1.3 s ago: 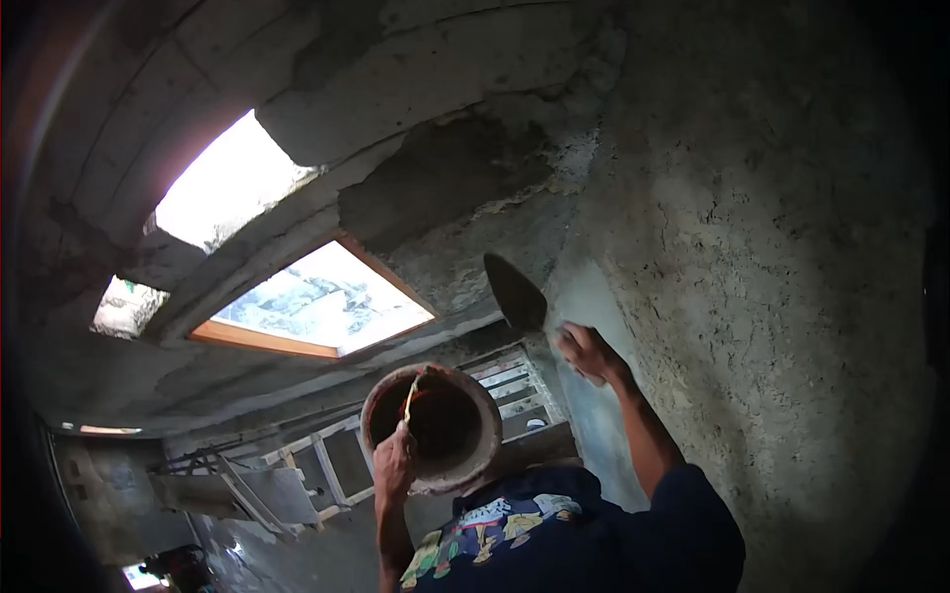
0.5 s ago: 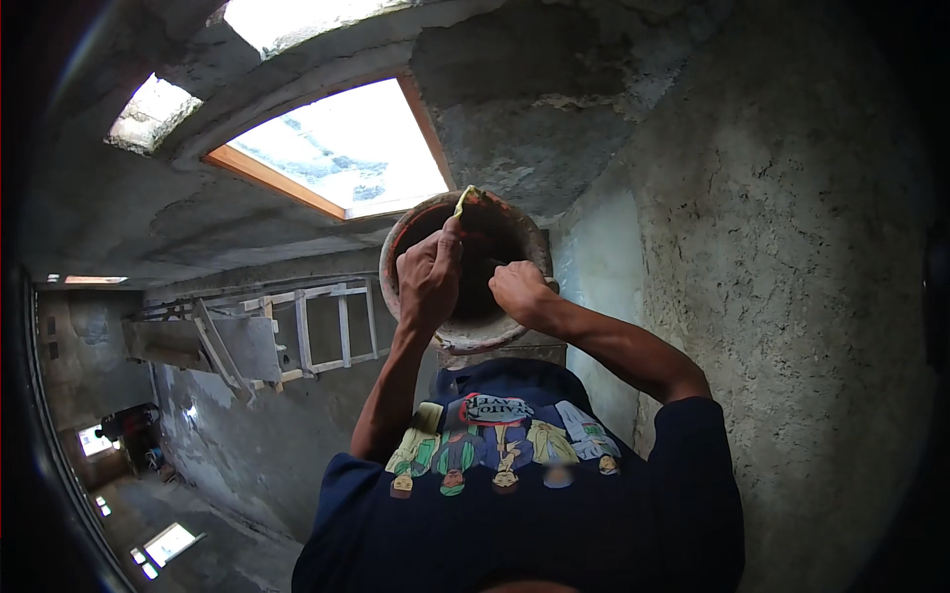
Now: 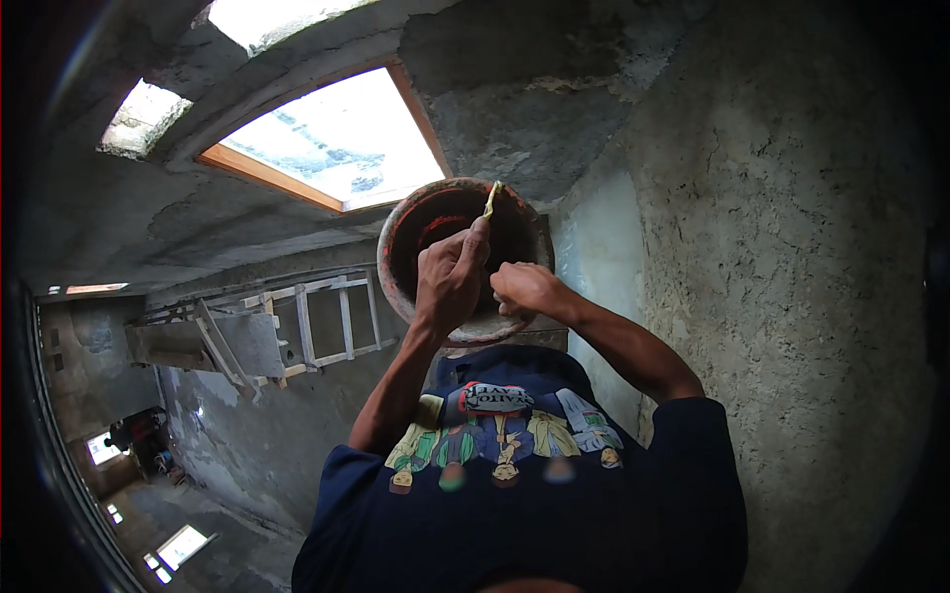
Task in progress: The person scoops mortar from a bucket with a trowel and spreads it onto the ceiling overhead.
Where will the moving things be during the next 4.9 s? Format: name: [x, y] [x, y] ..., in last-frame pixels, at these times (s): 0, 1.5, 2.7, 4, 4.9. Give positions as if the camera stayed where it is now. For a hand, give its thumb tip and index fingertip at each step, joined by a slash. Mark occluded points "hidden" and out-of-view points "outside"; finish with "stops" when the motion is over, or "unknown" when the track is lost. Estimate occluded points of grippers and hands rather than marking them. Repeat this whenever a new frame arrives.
round mortar-stained bucket with yellow handle: [463, 262] [455, 253] [399, 268] [461, 242] [450, 247]
pointed metal trowel with wooden handle: [493, 282] [575, 195] [573, 106] [486, 244] [469, 285]
left hand: [479, 224]/[474, 266] [419, 215]/[418, 256] [341, 261]/[348, 294] [459, 197]/[454, 233] [444, 201]/[452, 255]
right hand: [504, 306]/[501, 297] [575, 238]/[565, 240] [521, 100]/[539, 105] [508, 264]/[510, 261] [489, 302]/[498, 290]

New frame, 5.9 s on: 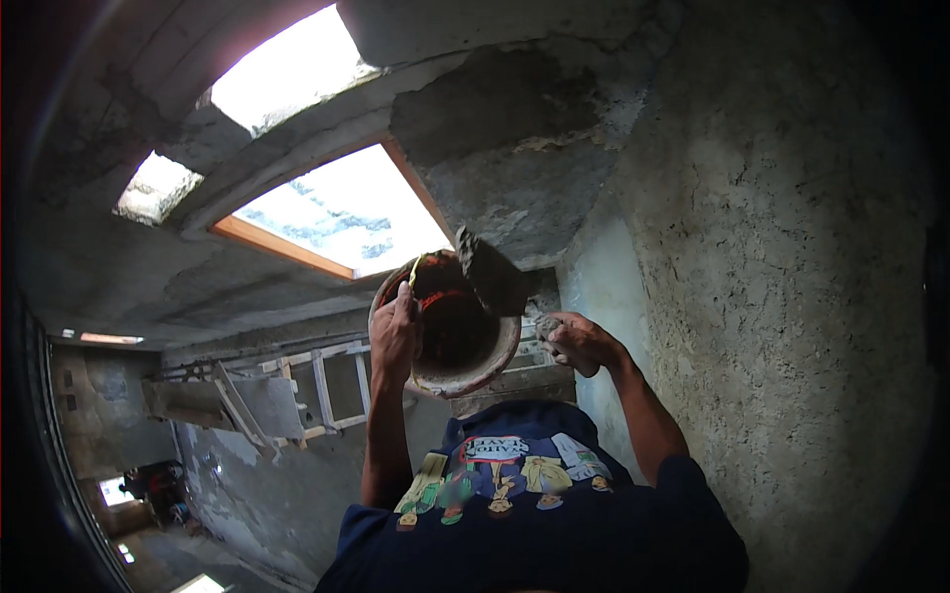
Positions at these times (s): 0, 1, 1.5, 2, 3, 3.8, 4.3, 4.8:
round mortar-stained bucket with yellow handle: [445, 323] [418, 335] [413, 332] [435, 323] [429, 317] [442, 328] [433, 324] [440, 326]
pointed metal trowel with wooden handle: [505, 286] [604, 210] [572, 173] [575, 178] [537, 109] [505, 123] [533, 120] [528, 107]
left hand: [402, 284]/[413, 320] [368, 326]/[378, 359] [369, 326]/[378, 355] [386, 316]/[392, 346] [383, 316]/[393, 344] [400, 321]/[403, 348] [390, 317]/[399, 347] [397, 320]/[402, 349]
right hand: [551, 328]/[541, 325] [555, 163]/[579, 172] [525, 185]/[537, 185] [557, 184]/[550, 189] [509, 110]/[500, 117] [485, 140]/[482, 149] [524, 129]/[509, 133] [507, 111]/[491, 121]

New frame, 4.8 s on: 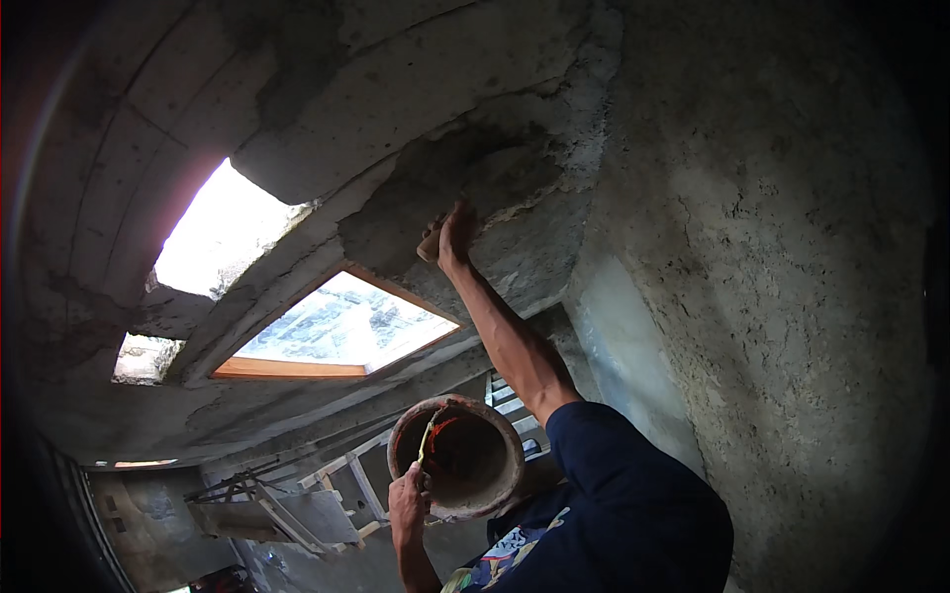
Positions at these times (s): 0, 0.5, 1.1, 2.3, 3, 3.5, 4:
round mortar-stained bucket with yellow handle: [456, 457] [458, 455] [455, 456] [455, 456] [459, 462] [459, 465] [457, 483]
pointed metal trowel with wooden handle: [482, 185] [463, 186] [481, 243] [469, 217] [485, 252] [552, 414] [490, 430]
left hand: [412, 462]/[425, 487] [413, 461]/[428, 487] [413, 462]/[429, 487] [417, 460]/[430, 484] [423, 459]/[439, 485] [419, 447]/[445, 472] [422, 452]/[445, 484]
right hand: [461, 199]/[448, 214] [440, 205]/[433, 223] [475, 261]/[469, 272] [456, 239]/[445, 252] [484, 271]/[479, 283] [611, 433]/[614, 400] [511, 436]/[514, 433]

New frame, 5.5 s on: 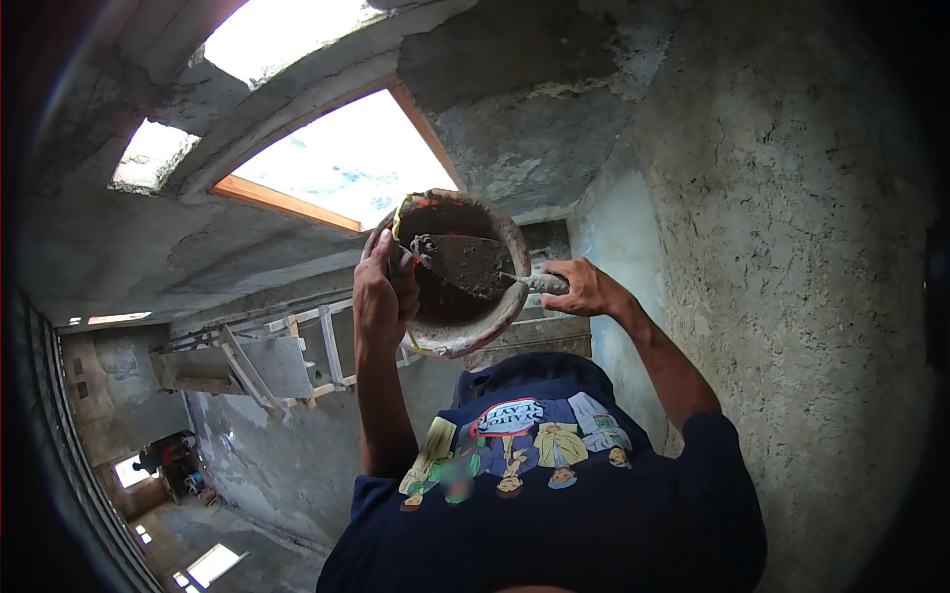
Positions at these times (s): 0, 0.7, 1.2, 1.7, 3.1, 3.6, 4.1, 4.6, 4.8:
round mortar-stained bucket with yellow handle: [448, 273] [445, 283] [430, 286] [427, 284] [442, 270] [445, 274] [450, 278] [448, 268] [452, 266]
pointed metal trowel with wooden handle: [479, 268] [586, 131] [634, 130] [551, 116] [497, 54] [521, 59] [500, 54] [550, 168] [555, 226]
left hand: [378, 234]/[399, 263] [387, 257]/[400, 292] [374, 275]/[387, 302] [369, 282]/[385, 308] [387, 266]/[398, 295] [389, 272]/[401, 299] [397, 275]/[407, 300] [408, 256]/[419, 289] [412, 245]/[424, 281]
right hand: [546, 302]/[546, 281] [572, 174]/[560, 172] [555, 92]/[581, 94] [509, 123]/[529, 118] [475, 61]/[467, 70] [505, 70]/[492, 82] [475, 72]/[467, 88] [565, 206]/[570, 206] [606, 263]/[615, 253]

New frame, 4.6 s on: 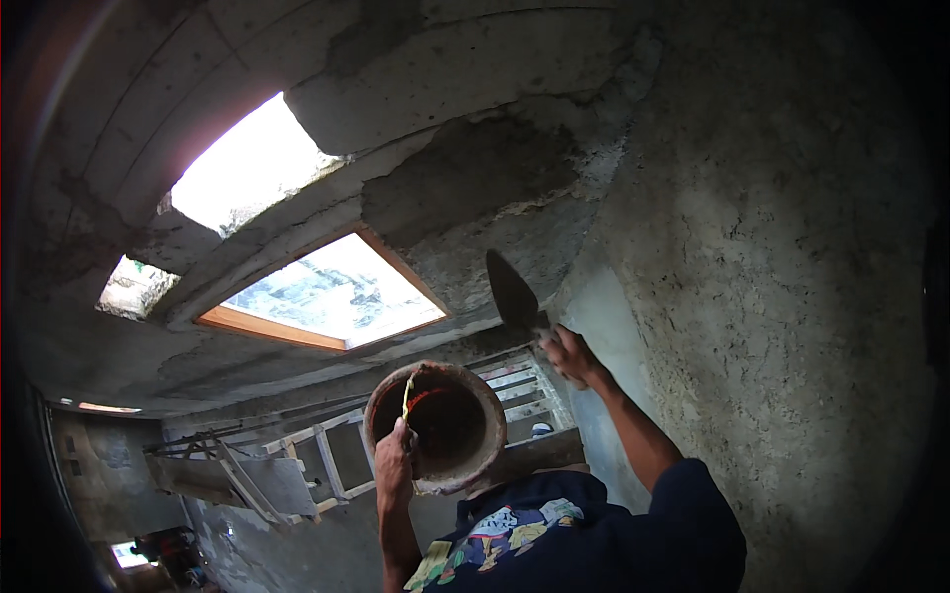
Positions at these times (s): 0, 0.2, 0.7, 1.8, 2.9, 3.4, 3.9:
round mortar-stained bucket with yellow handle: [435, 427] [438, 428] [449, 446] [435, 449] [454, 442] [445, 427] [433, 414]
pointed metal trowel with wooden handle: [521, 304] [532, 368] [472, 397] [470, 444] [511, 375] [593, 345] [587, 279]
left hand: [396, 419]/[410, 449] [398, 413]/[414, 443] [413, 415]/[431, 445] [398, 412]/[410, 452] [417, 405]/[420, 440] [431, 408]/[426, 442] [437, 424]/[426, 453]
right hand: [540, 342]/[545, 338] [585, 398]/[593, 383] [500, 407]/[505, 402] [504, 449]/[522, 430] [538, 429]/[547, 405] [635, 372]/[639, 354] [619, 274]/[623, 274]

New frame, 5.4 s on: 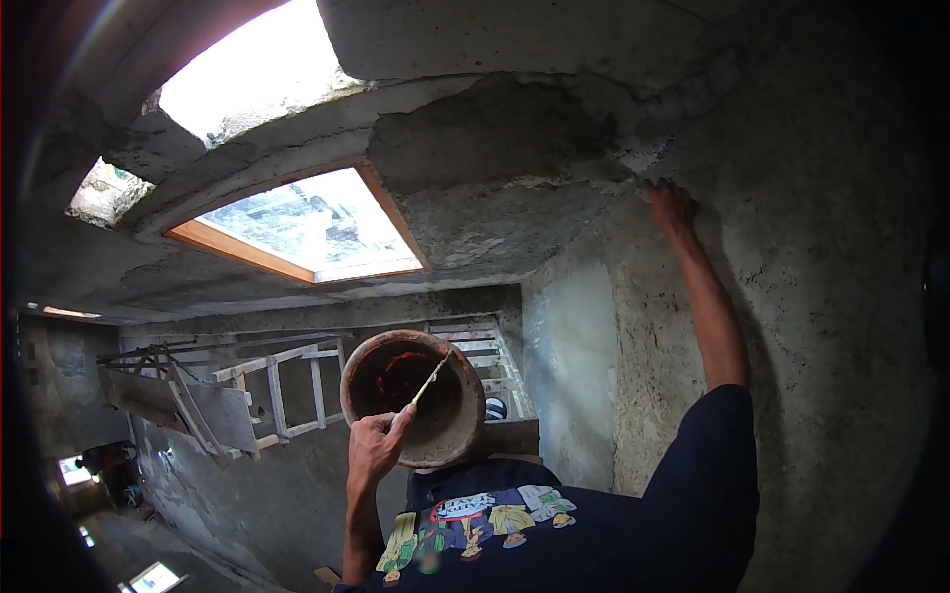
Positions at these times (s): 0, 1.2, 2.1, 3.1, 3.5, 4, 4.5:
round mortar-stained bucket with yellow handle: [413, 399] [417, 397] [448, 434] [453, 452] [438, 453] [429, 430] [417, 418]
pointed metal trowel with wooden handle: [631, 173] [583, 211] [480, 392] [472, 440] [455, 431] [481, 389] [567, 306]
left hand: [411, 408]/[394, 437] [416, 401]/[403, 433] [436, 400]/[435, 423] [468, 404]/[464, 431] [427, 407]/[429, 452] [395, 386]/[397, 426] [387, 384]/[385, 421]
right hand: [655, 194]/[652, 185] [615, 250]/[623, 226] [498, 403]/[503, 400] [489, 441]/[489, 437] [499, 450]/[497, 422] [534, 432]/[533, 398] [526, 360]/[523, 353]

